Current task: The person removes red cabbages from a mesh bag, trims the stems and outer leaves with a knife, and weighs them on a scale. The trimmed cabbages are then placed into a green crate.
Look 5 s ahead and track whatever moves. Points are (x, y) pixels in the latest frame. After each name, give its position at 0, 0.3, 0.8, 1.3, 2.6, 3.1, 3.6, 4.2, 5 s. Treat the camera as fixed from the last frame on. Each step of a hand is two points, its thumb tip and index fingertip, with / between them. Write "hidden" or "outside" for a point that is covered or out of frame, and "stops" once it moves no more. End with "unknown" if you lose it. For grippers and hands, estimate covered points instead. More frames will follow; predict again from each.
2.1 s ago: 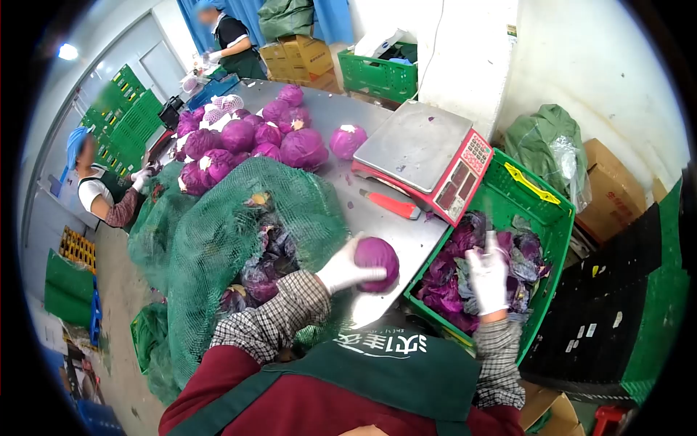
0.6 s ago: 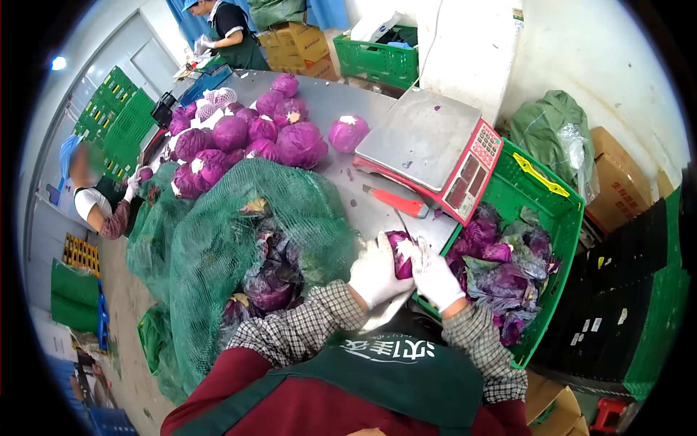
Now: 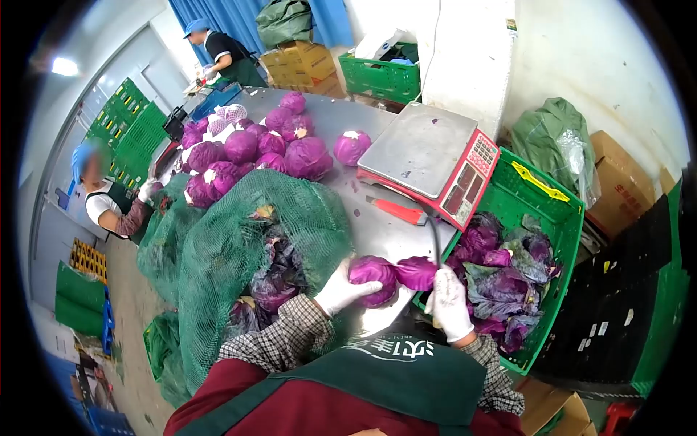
trimmed red cabbage: (371, 281) (382, 292) (390, 286) (381, 295) (415, 148) (401, 141) (404, 143) (399, 154) (396, 270)
curved knife with wooden handle: (438, 259) (524, 254) (477, 260) (425, 266) (452, 295) (446, 292) (447, 294) (463, 289) (421, 264)
left hand: (379, 284)/(357, 255) (378, 301)/(380, 263) (389, 313)/(386, 257) (382, 324)/(367, 265) (417, 148)/(398, 138) (401, 144)/(380, 122) (399, 125)/(374, 92) (404, 141)/(400, 138) (406, 302)/(378, 245)
right hand: (435, 280)/(433, 275) (518, 257)/(506, 255) (417, 292)/(419, 280) (413, 289)/(421, 271) (437, 315)/(435, 306) (437, 312)/(434, 301) (440, 313)/(434, 304) (449, 305)/(449, 294) (413, 286)/(414, 273)

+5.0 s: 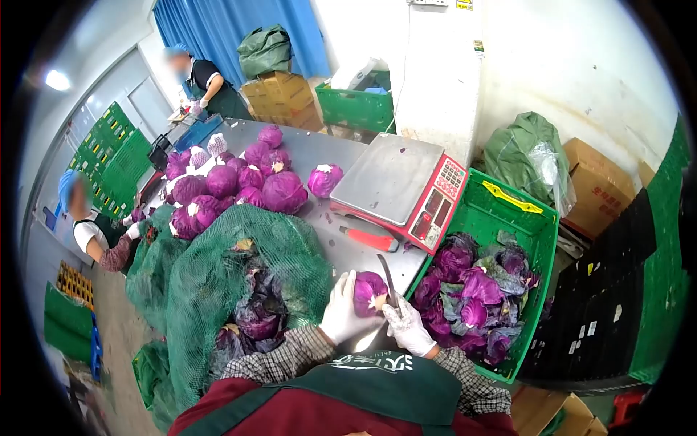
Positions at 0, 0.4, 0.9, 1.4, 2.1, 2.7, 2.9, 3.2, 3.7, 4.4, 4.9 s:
trimmed red cabbage: (368, 294) (371, 299) (378, 303) (351, 313) (364, 298) (355, 293) (359, 294) (356, 292) (354, 311) (395, 359) (365, 272)
curved knife with wooden handle: (391, 288) (385, 288) (398, 274) (416, 289) (444, 287) (467, 284) (427, 286) (395, 293) (440, 263) (428, 237) (509, 285)
left hand: (380, 323)/(350, 273) (381, 319)/(355, 281) (387, 326)/(362, 284) (350, 309)/(343, 294) (368, 290)/(360, 285) (343, 273)/(359, 279) (333, 272)/(364, 269) (323, 279)/(358, 260) (328, 288)/(363, 284) (380, 330)/(423, 364) (338, 255)/(376, 261)
right hand: (384, 309)/(385, 297) (391, 311)/(392, 291) (402, 290)/(403, 285) (419, 305)/(415, 303) (374, 313)/(375, 298) (446, 304)/(452, 293) (403, 319)/(415, 295) (374, 325)/(395, 296) (429, 285)/(433, 280) (418, 249)/(420, 247) (496, 290)/(502, 281)

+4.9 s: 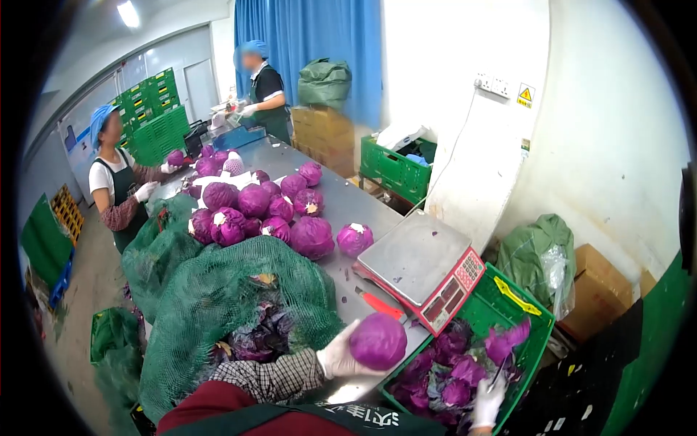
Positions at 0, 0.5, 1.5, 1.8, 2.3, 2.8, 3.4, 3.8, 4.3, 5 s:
trimmed red cabbage: (378, 341) (417, 244) (407, 242) (405, 234) (391, 210) (389, 217) stops
red cabbage with dark outer leaves: hidden hidden hidden hidden hidden hidden hidden (234, 422) (244, 416) (371, 364)
curved knife with wooden handle: (497, 376) (413, 367) (389, 368) (387, 329) (399, 322) (400, 320) (400, 313) (374, 319) (298, 361) (424, 365)
left hand: (359, 320)/(389, 333) (424, 260)/(401, 227) (402, 237)/(395, 196) (409, 247)/(400, 215) (398, 219)/(386, 201) (372, 238)/(357, 234) (357, 212)/(344, 188) (204, 375)/(186, 359) (264, 432)/(224, 395) (373, 383)/(360, 341)
right hand: (484, 378)/(490, 372) (400, 381)/(406, 370) (380, 369)/(382, 366) (384, 340)/(388, 337) (392, 337)/(396, 340) (392, 336)/(397, 340) (392, 337)/(396, 340) (367, 346)/(369, 340) (313, 388)/(308, 381) (406, 391)/(409, 383)

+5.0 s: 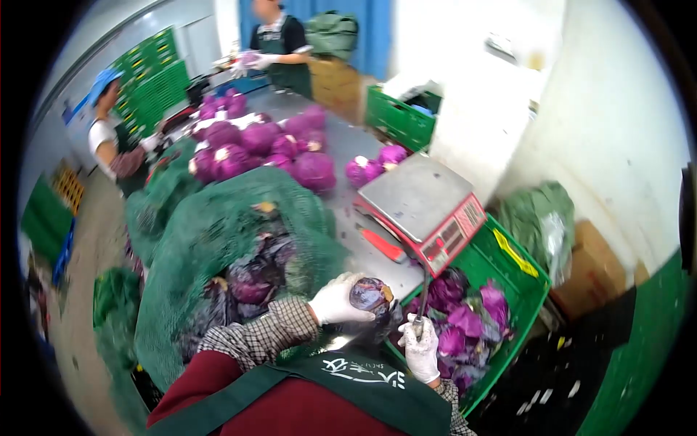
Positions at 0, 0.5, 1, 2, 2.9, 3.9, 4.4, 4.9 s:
red cabbage with dark outer leaves: (369, 298) (386, 298) (391, 300) (381, 301) (383, 306) (365, 294) (379, 287) (389, 289)
curved knife with wooden handle: (423, 302) (397, 326) (401, 313) (407, 288) (400, 293) (423, 282) stops
left hand: (370, 318)/(359, 273) (388, 320)/(377, 273) (395, 321)/(383, 285) (398, 307)/(411, 236) (374, 336)/(383, 272) (353, 323)/(348, 256) (381, 298)/(371, 258) (384, 300)/(380, 260)
right hand: (404, 330)/(407, 321) (396, 347)/(405, 343) (404, 317)/(411, 314) (392, 315)/(395, 305) (398, 318)/(405, 301) (407, 312)/(414, 296) (486, 318)/(498, 309) (400, 298)/(414, 289)

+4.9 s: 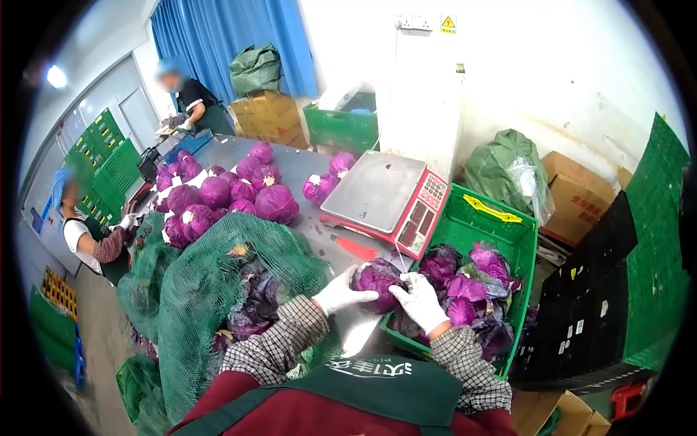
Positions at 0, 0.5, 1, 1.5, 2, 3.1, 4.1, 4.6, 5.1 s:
red cabbage with dark outer leaves: (377, 286) (385, 285) (387, 289) (381, 297) (379, 303) (390, 306) (377, 299) (386, 293) (355, 307)
curved knife with wooden handle: (403, 266) (402, 270) (400, 274) (420, 272) (407, 300) hidden (389, 286) (392, 279) (416, 275)
left hand: (375, 297)/(360, 262) (383, 299)/(366, 262) (388, 307)/(372, 261) (368, 328)/(363, 268) (383, 314)/(367, 265) (404, 326)/(380, 274) (384, 324)/(366, 272) (394, 315)/(376, 271) (354, 334)/(343, 284)
right hand: (391, 290)/(402, 277) (443, 289)/(446, 290) (403, 290)/(407, 282) (407, 290)/(414, 277) (395, 305)/(398, 299) (407, 306)/(409, 299) (393, 309)/(394, 289) (395, 297)/(399, 285) (411, 311)/(414, 290)

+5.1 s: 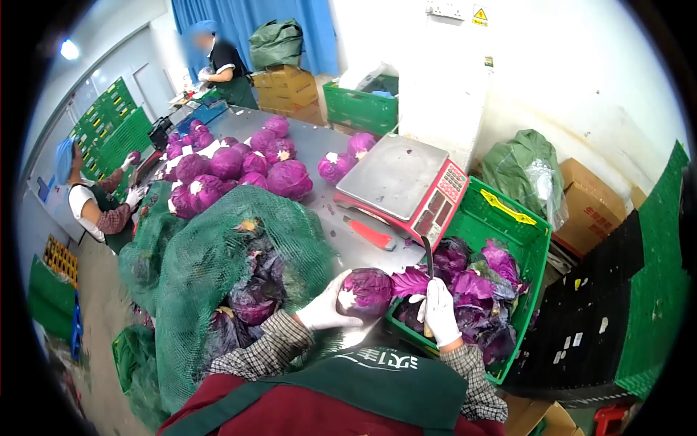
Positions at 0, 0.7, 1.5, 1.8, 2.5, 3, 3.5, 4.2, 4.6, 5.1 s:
red cabbage with dark outer leaves: (365, 294) (361, 286) (359, 279) (370, 294) (363, 308) (368, 304) (370, 281) (359, 281) (370, 280) (368, 275)
curved knife with wooden handle: (429, 267) (433, 271) (438, 276) (404, 270) (469, 261) (409, 296) (429, 269) (394, 281) (385, 268) (377, 269)
left hand: (361, 323)/(354, 270) (359, 270)/(359, 271) (353, 261)/(350, 265) (374, 296)/(361, 268) (360, 330)/(357, 284) (367, 333)/(343, 282) (367, 339)/(326, 239) (372, 298)/(341, 262) (376, 304)/(356, 258) (377, 297)/(355, 255)
right hand: (420, 303)/(426, 282) (381, 294)/(384, 276) (427, 302)/(434, 285) (393, 292)/(396, 282) (456, 274)/(462, 265) (398, 303)/(394, 291) (414, 294)/(407, 255) (381, 300)/(387, 278) (388, 284)/(390, 272) (383, 289)/(390, 267)

